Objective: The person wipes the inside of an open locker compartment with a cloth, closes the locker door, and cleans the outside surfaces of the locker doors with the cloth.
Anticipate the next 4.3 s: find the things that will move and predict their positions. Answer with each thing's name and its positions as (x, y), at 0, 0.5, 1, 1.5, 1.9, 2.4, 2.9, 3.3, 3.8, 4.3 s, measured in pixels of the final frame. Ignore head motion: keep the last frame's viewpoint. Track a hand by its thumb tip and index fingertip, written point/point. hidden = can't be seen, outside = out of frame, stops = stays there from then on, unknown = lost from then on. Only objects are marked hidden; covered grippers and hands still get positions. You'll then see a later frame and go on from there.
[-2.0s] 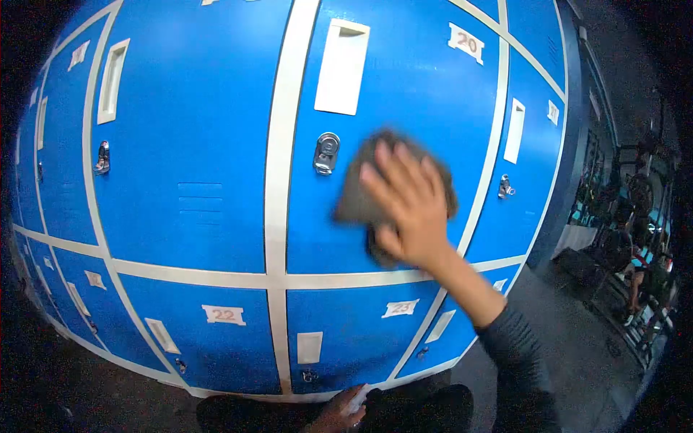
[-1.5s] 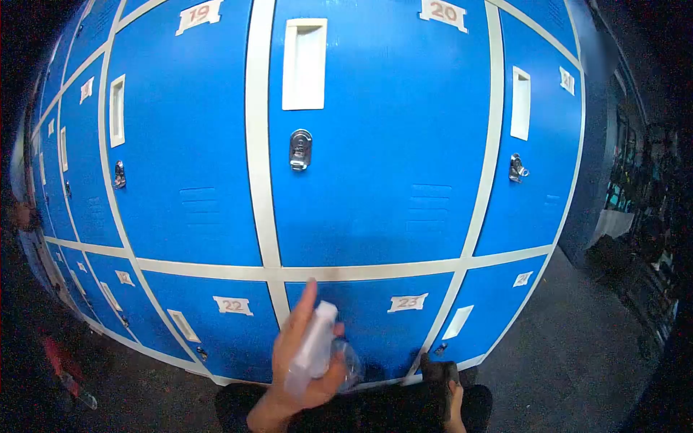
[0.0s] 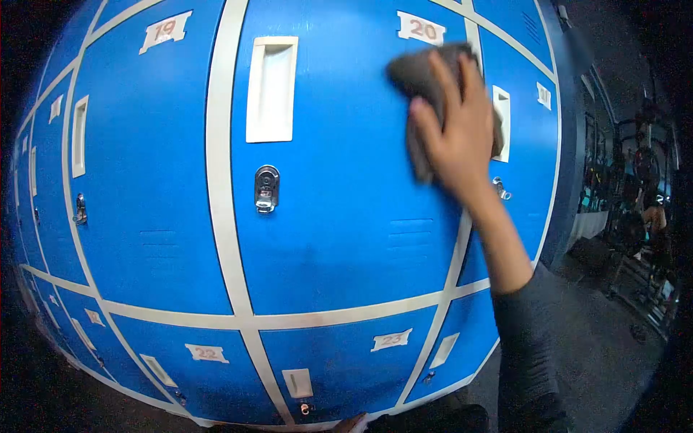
dark olive cleaning cloth: (442, 103) (365, 247) (378, 52) (330, 292) (363, 90) (347, 295) (396, 55) (345, 251) (407, 84) (434, 147)
clear spray bottle with white trigger head: (363, 422) (367, 431) (365, 430) outside stops
left hand: outside/(359, 416) outside/(358, 421) outside/(361, 425) outside outside/(364, 429) outside/(366, 431) outside/(356, 427) outside/(356, 428) outside/(366, 431) outside/(365, 429)
right hand: (412, 106)/(435, 56) (368, 296)/(323, 263) (350, 57)/(354, 6) (338, 333)/(292, 313) (341, 109)/(327, 55) (348, 337)/(309, 315) (370, 48)/(382, 6) (338, 306)/(298, 264) (386, 97)/(385, 42) (409, 166)/(422, 104)

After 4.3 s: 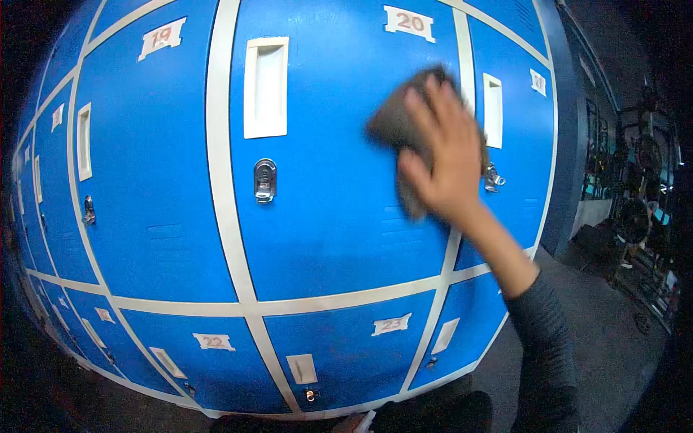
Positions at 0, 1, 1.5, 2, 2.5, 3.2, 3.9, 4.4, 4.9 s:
dark olive cleaning cloth: (422, 135) (439, 53) (393, 264) (389, 14) (346, 274) (331, 51) (338, 84) (255, 42) (262, 24)
left hand: (374, 431)/(368, 415) (369, 428)/(363, 410) (366, 426)/(358, 408) (366, 427)/(358, 411) (367, 430)/(360, 413) (366, 432)/(361, 413) (365, 431)/(361, 413) (361, 430)/(358, 413) (359, 427)/(358, 410)
right hand: (400, 154)/(409, 95) (414, 51)/(424, 11) (397, 302)/(357, 284) (364, 13)/outside (368, 313)/(318, 313) (314, 65)/(298, 15) (321, 111)/(297, 53) (234, 52)/(213, 16) (231, 19)/outside

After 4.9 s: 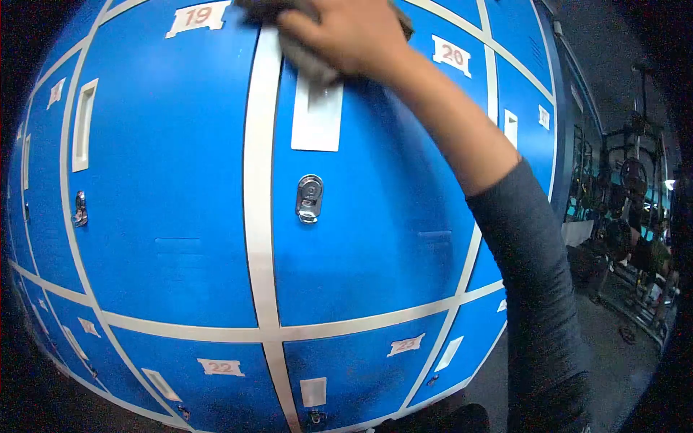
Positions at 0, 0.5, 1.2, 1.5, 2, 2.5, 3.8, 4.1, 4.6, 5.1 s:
dark olive cleaning cloth: (316, 27) (389, 201) (476, 104) (461, 179) (434, 221) (435, 86) (407, 430) (465, 400) (446, 418) (432, 429)
clear spray bottle with white trigger head: outside outside outside outside outside outside outside outside (400, 430) outside
left hand: outside/(364, 429) outside outside/(369, 432) outside/(373, 432) outside outside outside outside outside/(398, 412) outside/(359, 427)
right hand: (288, 13)/outside (370, 238)/(358, 172) (466, 52)/(474, 22) (444, 193)/(451, 141) (426, 253)/(400, 216) (410, 56)/(427, 17) (408, 427)/(393, 424) (479, 384)/(465, 385) (436, 401)/(427, 405) (419, 430)/(418, 423)

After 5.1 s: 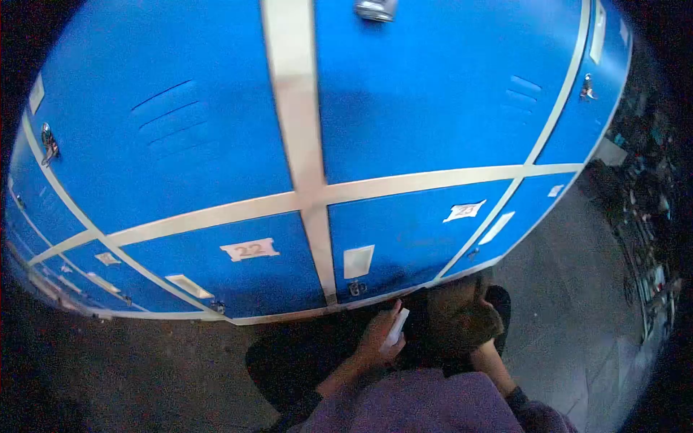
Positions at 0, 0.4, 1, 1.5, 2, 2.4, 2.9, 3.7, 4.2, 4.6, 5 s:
dark olive cleaning cloth: (463, 312) (430, 333) (473, 317) (476, 313) (467, 311) (474, 319) (472, 320) (474, 316) (516, 322) (515, 330) (565, 244)
clear spray bottle with white trigger head: (395, 330) (384, 339) (421, 328) (393, 353) (374, 378) (395, 373) (404, 367) (392, 372) (389, 384) (375, 391) (394, 389)
left hand: (401, 339)/(399, 303) (391, 344)/(386, 313) (426, 327)/(424, 305) (395, 352)/(397, 329) (380, 376)/(363, 347) (400, 368)/(383, 336) (409, 364)/(397, 327) (395, 367)/(384, 340) (397, 382)/(395, 369) (382, 386)/(372, 360) (397, 383)/(394, 360)
right hand: (452, 311)/(451, 302) (424, 331)/(428, 325) (479, 305)/(466, 300) (466, 315)/(468, 304) (481, 301)/(472, 291) (485, 309)/(475, 298) (480, 307)/(469, 298) (483, 307)/(475, 297) (540, 320)/(532, 304) (507, 327)/(519, 305) (582, 255)/(572, 217)

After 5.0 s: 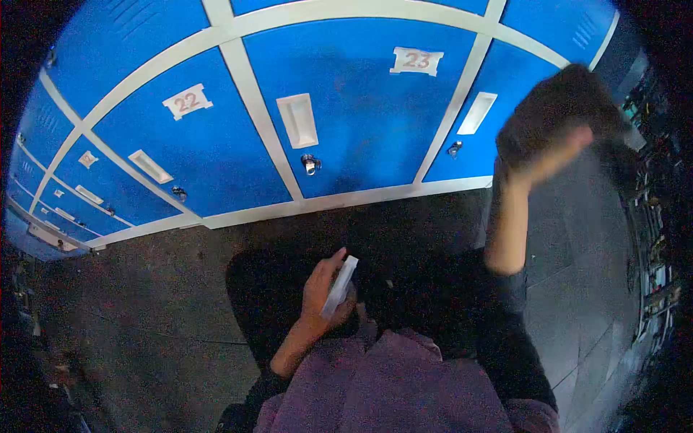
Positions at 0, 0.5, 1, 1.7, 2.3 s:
dark olive cleaning cloth: (558, 117) (432, 123) (436, 146) (562, 178) (446, 83)
clear spray bottle with white trigger head: (341, 290) (346, 289) (364, 261) (387, 258) (342, 277)
left hand: (348, 286)/(341, 249) (352, 283)/(346, 249) (373, 261)/(363, 207) (397, 264)/(391, 207) (348, 275)/(340, 235)
right hand: (582, 133)/(563, 87) (409, 131)/(432, 100) (435, 150)/(449, 129) (583, 210)/(582, 169) (417, 93)/(461, 60)

